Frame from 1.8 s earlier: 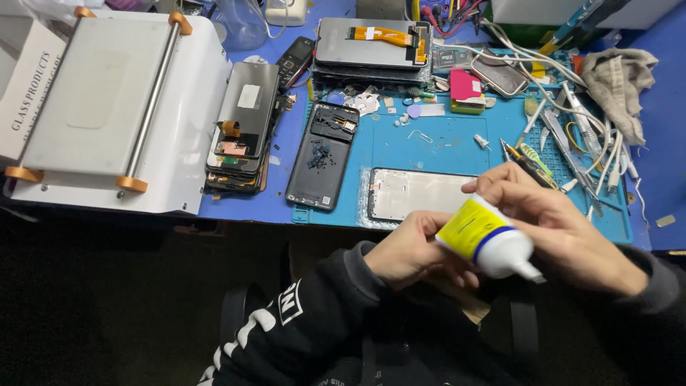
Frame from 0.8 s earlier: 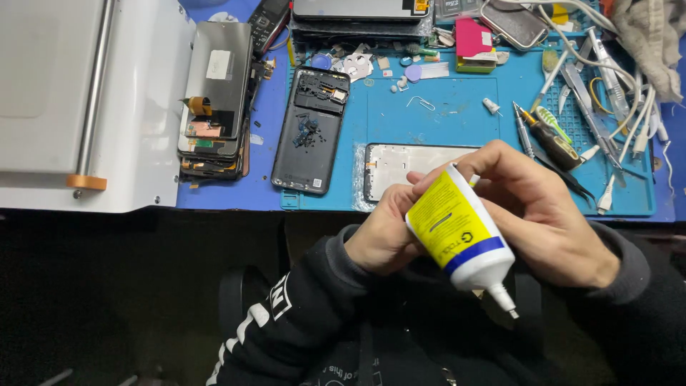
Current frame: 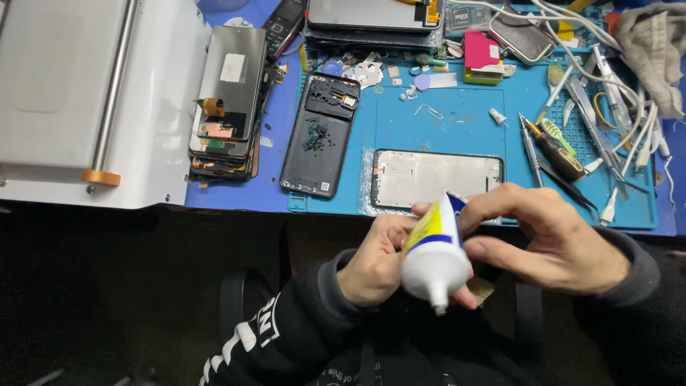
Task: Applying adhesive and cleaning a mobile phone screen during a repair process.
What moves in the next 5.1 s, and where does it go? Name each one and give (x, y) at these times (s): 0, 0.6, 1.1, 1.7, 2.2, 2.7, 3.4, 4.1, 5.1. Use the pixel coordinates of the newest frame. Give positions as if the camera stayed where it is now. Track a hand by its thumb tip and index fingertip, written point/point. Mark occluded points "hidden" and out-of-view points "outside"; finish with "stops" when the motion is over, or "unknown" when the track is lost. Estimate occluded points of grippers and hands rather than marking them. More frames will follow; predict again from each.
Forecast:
white, blue and yellow glue tube: (437, 247) (425, 237) (434, 243) (417, 221) (429, 221) (443, 223) (460, 224) (480, 223) (484, 209)
left hand: (435, 252)/(452, 258) (470, 260)/(490, 244) (474, 255)/(492, 232) (455, 235)/(476, 243) (473, 263)/(479, 256) (480, 245)/(489, 231) (478, 244)/(488, 233) (478, 246)/(506, 253) (493, 244)/(457, 183)
right hand: (476, 240)/(465, 214) (481, 235)/(480, 243) (481, 228)/(484, 201) (471, 226)/(469, 207) (483, 231)/(481, 226) (480, 220)/(482, 211) (493, 217)/(491, 210) (503, 242)/(519, 232) (512, 234)/(530, 233)

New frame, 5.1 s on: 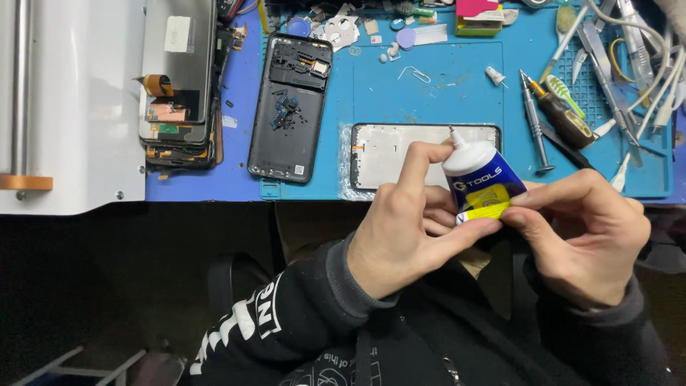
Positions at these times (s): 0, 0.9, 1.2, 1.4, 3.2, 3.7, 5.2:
white, blue and yellow glue tube: (482, 182) (485, 173) (489, 180) (485, 176) (439, 155) (453, 159) (421, 155)
left hand: (492, 229)/(452, 155) (480, 208)/(443, 156) (478, 211)/(442, 162) (481, 207)/(441, 166) (432, 227)/(437, 191) (433, 232)/(435, 192) (427, 226)/(430, 189)
right hand: (512, 208)/(534, 206) (515, 193)/(496, 163) (519, 190)/(505, 180) (507, 189)/(493, 156) (440, 150)/(437, 140) (461, 160)/(453, 146) (428, 148)/(416, 142)

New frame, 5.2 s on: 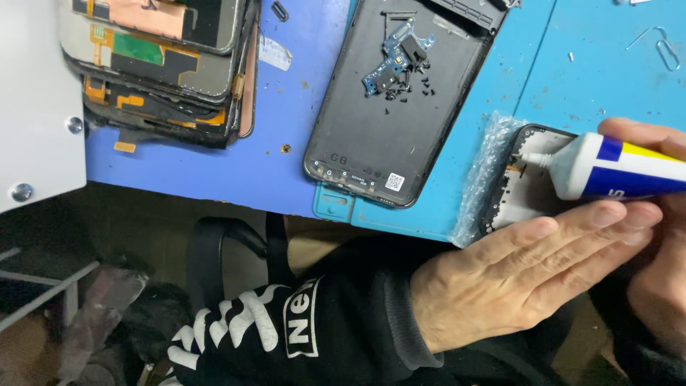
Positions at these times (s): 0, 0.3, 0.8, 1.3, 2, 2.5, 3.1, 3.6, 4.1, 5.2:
white, blue and yellow glue tube: (627, 169) (629, 167) (627, 167) (622, 170) (625, 166) (624, 164) (628, 171) (629, 173) (635, 174) (645, 181)
left hand: (567, 281)/(616, 238) (578, 287)/(620, 242) (579, 279)/(590, 239) (580, 278)/(579, 243) (584, 277)/(581, 242) (581, 276)/(584, 241) (578, 280)/(594, 245) (576, 283)/(604, 243) (576, 280)/(596, 246) (582, 276)/(600, 240)
right hand: (670, 173)/(617, 134) (682, 173)/(623, 139) (680, 175)/(621, 140) (673, 178)/(617, 137) (669, 172)/(620, 133) (642, 181)/(624, 128) (645, 183)/(634, 148) (657, 188)/(639, 151) (637, 193)/(634, 141) (617, 218)/(649, 144)

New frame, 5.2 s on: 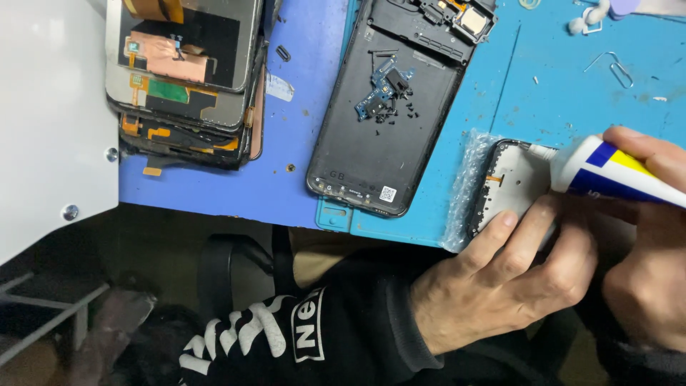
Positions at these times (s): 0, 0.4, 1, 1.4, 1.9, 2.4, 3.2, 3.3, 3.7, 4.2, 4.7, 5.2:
white, blue and yellow glue tube: (617, 174) (621, 173) (630, 174) (638, 175) (642, 183) (645, 184) (654, 191) (655, 191) (661, 193) (665, 198) (674, 200) (679, 203)
left hand: (562, 266)/(576, 232) (561, 266)/(577, 233) (562, 265)/(581, 232) (566, 265)/(583, 231) (566, 264)/(581, 235) (569, 259)/(577, 235) (564, 258)/(578, 233) (564, 258)/(579, 233) (561, 256)/(580, 234) (552, 253)/(580, 236) (553, 250)/(583, 237) (559, 249)/(592, 236)
right hand: (595, 210)/(619, 139) (619, 201)/(633, 141) (642, 185)/(647, 164) (605, 204)/(642, 158) (641, 196)/(663, 170) (637, 202)/(660, 174) (651, 205)/(684, 185) (652, 205)/(685, 184) (679, 206)/outside (679, 210)/outside (664, 214)/(682, 201) outside

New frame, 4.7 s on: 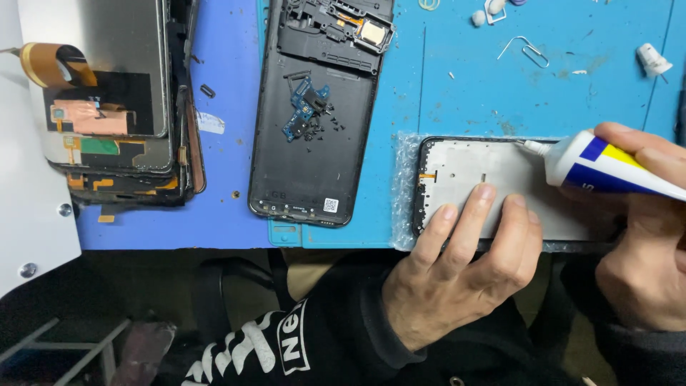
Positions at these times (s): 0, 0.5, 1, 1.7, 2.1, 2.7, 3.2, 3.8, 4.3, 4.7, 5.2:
white, blue and yellow glue tube: (612, 167) (618, 170) (627, 174) (645, 173) (653, 174) (660, 175) (671, 176) outside outside outside outside
left hand: (502, 233)/(521, 218) (506, 232)/(528, 217) (508, 228)/(531, 215) (507, 235)/(528, 215) (506, 237)/(530, 215) stops
right hand: (606, 182)/(618, 168) (643, 177)/(647, 168) (647, 177)/(652, 177) (665, 166)/(668, 159) (671, 164)/(672, 149) (678, 168)/outside outside outside outside outside outside

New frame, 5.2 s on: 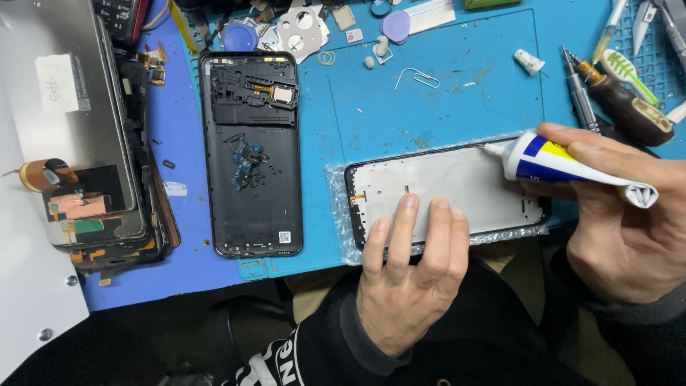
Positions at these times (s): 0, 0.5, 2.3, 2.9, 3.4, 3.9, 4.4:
white, blue and yellow glue tube: (564, 165) (572, 164) (596, 163) (602, 164) (611, 163) (617, 161) (623, 162)
right hand: (574, 163)/(590, 151) (580, 166)/(595, 155) (605, 162)/(612, 156) (611, 161)/(619, 157) (623, 162)/(629, 151) (632, 162)/(631, 147) (649, 170)/(645, 149)

